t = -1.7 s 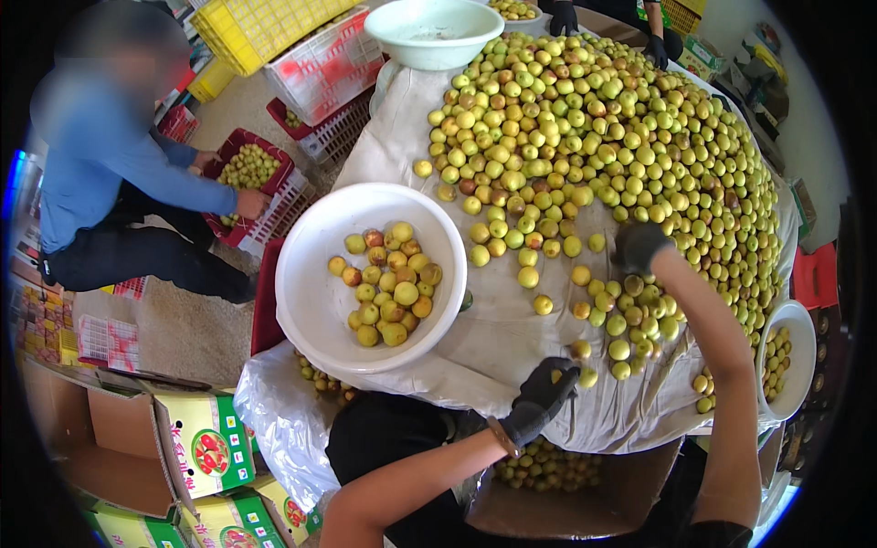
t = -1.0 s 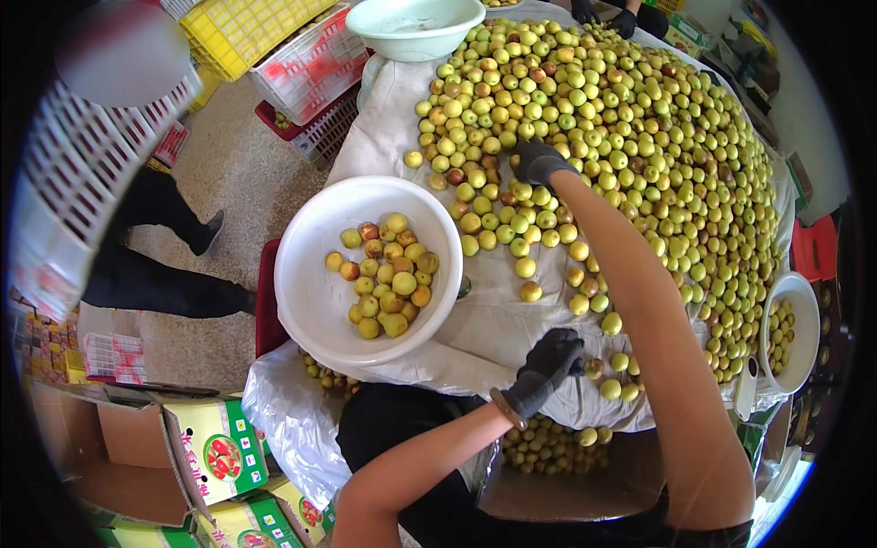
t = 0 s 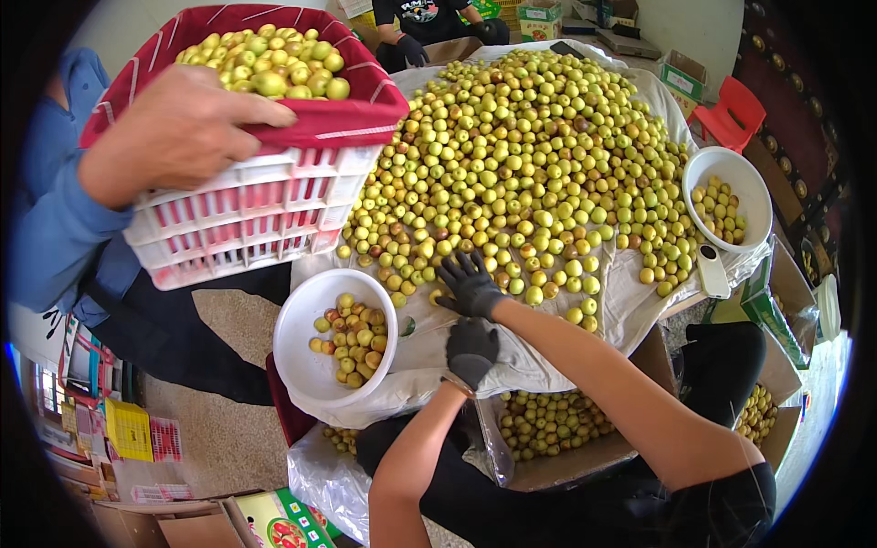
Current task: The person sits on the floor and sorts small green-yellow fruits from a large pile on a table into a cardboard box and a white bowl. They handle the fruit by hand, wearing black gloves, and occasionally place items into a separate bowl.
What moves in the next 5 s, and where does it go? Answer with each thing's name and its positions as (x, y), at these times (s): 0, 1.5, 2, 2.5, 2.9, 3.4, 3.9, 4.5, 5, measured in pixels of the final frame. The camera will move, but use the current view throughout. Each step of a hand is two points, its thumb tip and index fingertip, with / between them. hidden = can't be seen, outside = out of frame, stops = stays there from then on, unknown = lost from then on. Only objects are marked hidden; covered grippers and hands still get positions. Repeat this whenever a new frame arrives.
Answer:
left hand: (496, 330)/(477, 324) (446, 313)/(439, 301) (386, 373)/(380, 372) (443, 349)/(434, 336) (526, 330)/(502, 306) (500, 298)/(483, 288) (563, 364)/(559, 346) (523, 328)/(543, 340) (453, 324)/(442, 299)
right hand: (440, 297)/(441, 267) (604, 308)/(605, 284) (649, 293)/(650, 290) (607, 297)/(604, 287) (554, 316)/(551, 310) (580, 287)/(584, 269) (572, 347)/(565, 335) (535, 301)/(539, 293) (482, 277)/(484, 258)

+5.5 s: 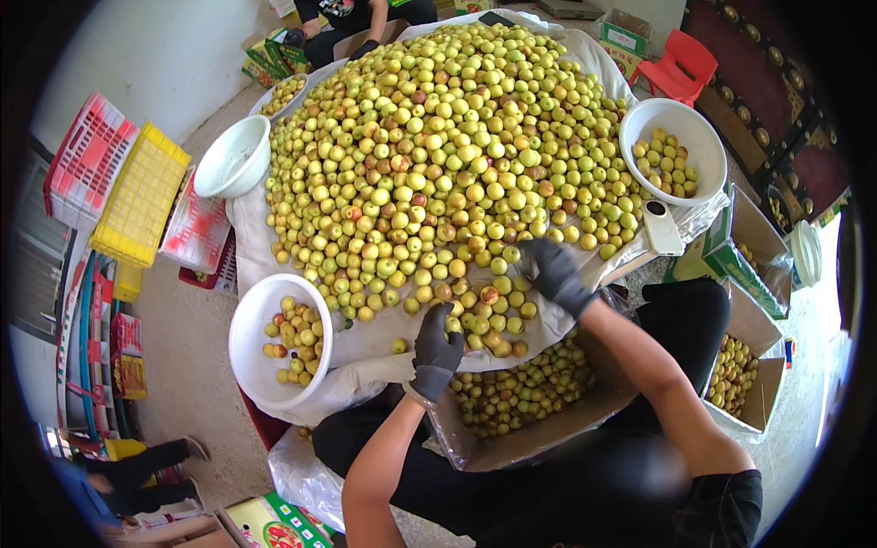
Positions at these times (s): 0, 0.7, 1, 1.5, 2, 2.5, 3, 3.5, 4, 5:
handful of green-yellow fruits: hidden (471, 333) (454, 339) (332, 321) hidden hidden hidden hidden hidden hidden
handful of green-yellow fruits: hidden hidden hidden hidden hidden hidden (406, 358) (442, 364) hidden hidden
left hand: (458, 329)/(453, 304) (456, 306)/(479, 305) (434, 317)/(465, 308) (310, 307)/(323, 303) (373, 285)/(360, 272) (409, 270)/(390, 255) (410, 330)/(419, 325) (427, 338)/(440, 329) (363, 318)/(365, 316) (294, 389)/(296, 380)
right hand: (520, 274)/(521, 248) (495, 179)/(496, 161) (484, 223)/(485, 215) (442, 257)/(438, 236) (505, 317)/(489, 301) (571, 277)/(563, 268) (500, 288)/(487, 277) (471, 314)/(478, 303) (539, 269)/(544, 251) (534, 287)/(545, 253)

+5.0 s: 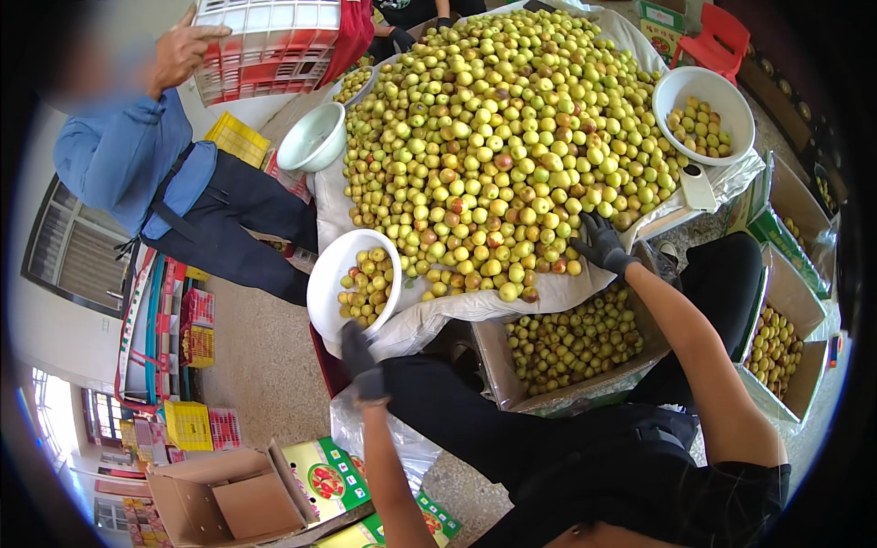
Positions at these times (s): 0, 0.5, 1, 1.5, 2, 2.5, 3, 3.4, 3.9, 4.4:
handful of green-yellow fruits: hidden hidden hidden hidden hidden (452, 222) (375, 265) hidden hidden hidden
left hand: (356, 327)/(358, 322) (508, 231)/(492, 228) (344, 291)/(333, 299) (433, 242)/(419, 236) (426, 233)/(415, 228) (463, 213)/(461, 209) (388, 258)/(374, 258) (482, 277)/(493, 273) (372, 344)/(367, 338) (349, 378)/(343, 377)
right hand: (574, 242)/(584, 212) (572, 246)/(583, 211) (561, 246)/(573, 211) (561, 246)/(573, 211) (562, 249)/(575, 213) (565, 251)/(580, 216) (564, 245)/(577, 217) (496, 174)/(493, 165) (542, 213)/(545, 192) (377, 294)/(378, 284)

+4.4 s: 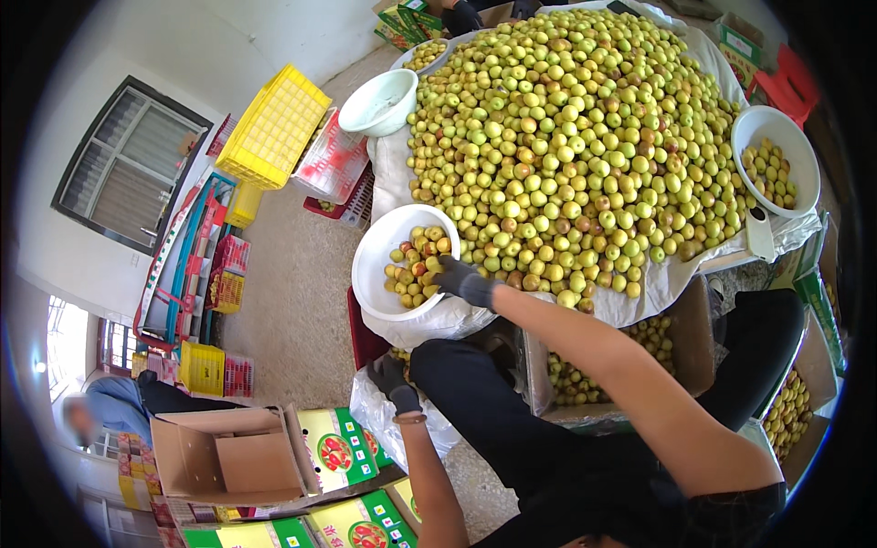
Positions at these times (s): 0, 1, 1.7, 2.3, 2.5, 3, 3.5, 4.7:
left hand: (387, 358)/(380, 355) (540, 269)/(512, 256) (398, 353)/(399, 347) (489, 279)/(474, 269) (497, 258)/(476, 264) (554, 267)/(553, 259) (561, 245)/(546, 226) (555, 253)/(555, 258)
right hand: (432, 279)/(435, 268) (602, 291)/(602, 276) (523, 289)/(525, 284) (615, 293)/(614, 284) (640, 263)/(645, 252) (587, 293)/(585, 288) (591, 253)/(590, 237) (629, 246)/(641, 229)

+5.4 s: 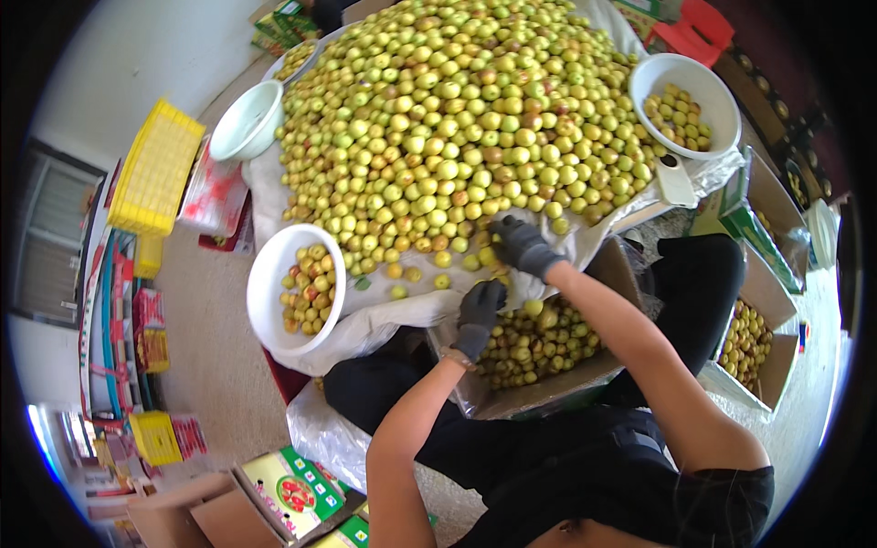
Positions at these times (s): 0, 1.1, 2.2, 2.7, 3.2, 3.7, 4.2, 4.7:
left hand: (495, 283)/(500, 287) (483, 298)/(510, 290) (419, 255)/(395, 261) (427, 228)/(405, 220) (451, 260)/(426, 250) (456, 258)/(437, 252) (470, 266)/(492, 278) (320, 386)/(316, 384)
right hand: (497, 243)/(496, 225) (540, 231)/(540, 221) (507, 222)/(500, 206) (509, 265)/(498, 244) (525, 223)/(520, 210) (485, 209)/(483, 204) (491, 218)/(492, 210) (555, 245)/(552, 240)

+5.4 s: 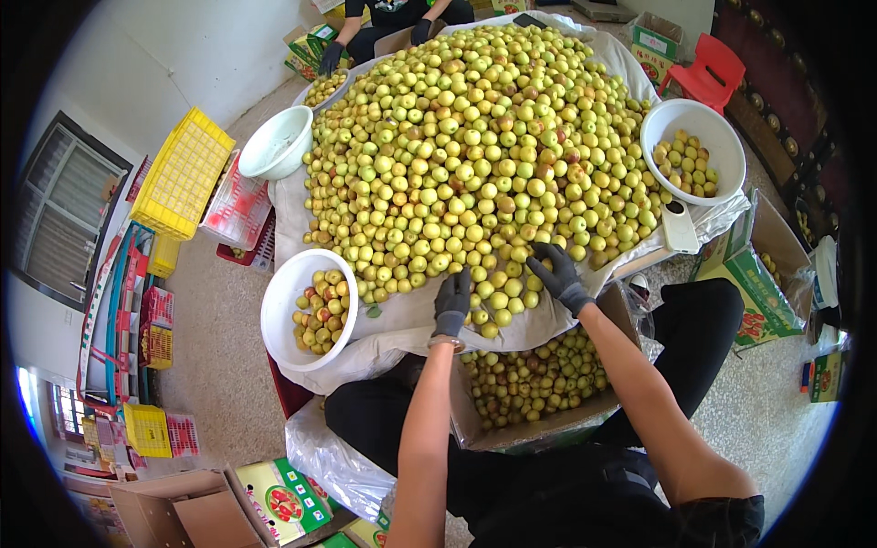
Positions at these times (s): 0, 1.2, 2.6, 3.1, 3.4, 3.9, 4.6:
small green-yellow fruit: hidden (430, 347) (434, 411) (462, 403) (469, 403) hidden hidden
left hand: (469, 273)/(463, 273) (413, 328)/(418, 333) (416, 381)/(424, 383) (451, 374)/(453, 364) (440, 381)/(457, 370) (305, 421)/(304, 415) (326, 383)/(341, 375)
right hand: (528, 267)/(536, 245) (450, 294)/(449, 283) (429, 293)/(421, 281) (374, 214)/(367, 206) (440, 360)/(433, 337) (535, 319)/(531, 300) (507, 346)/(504, 320)

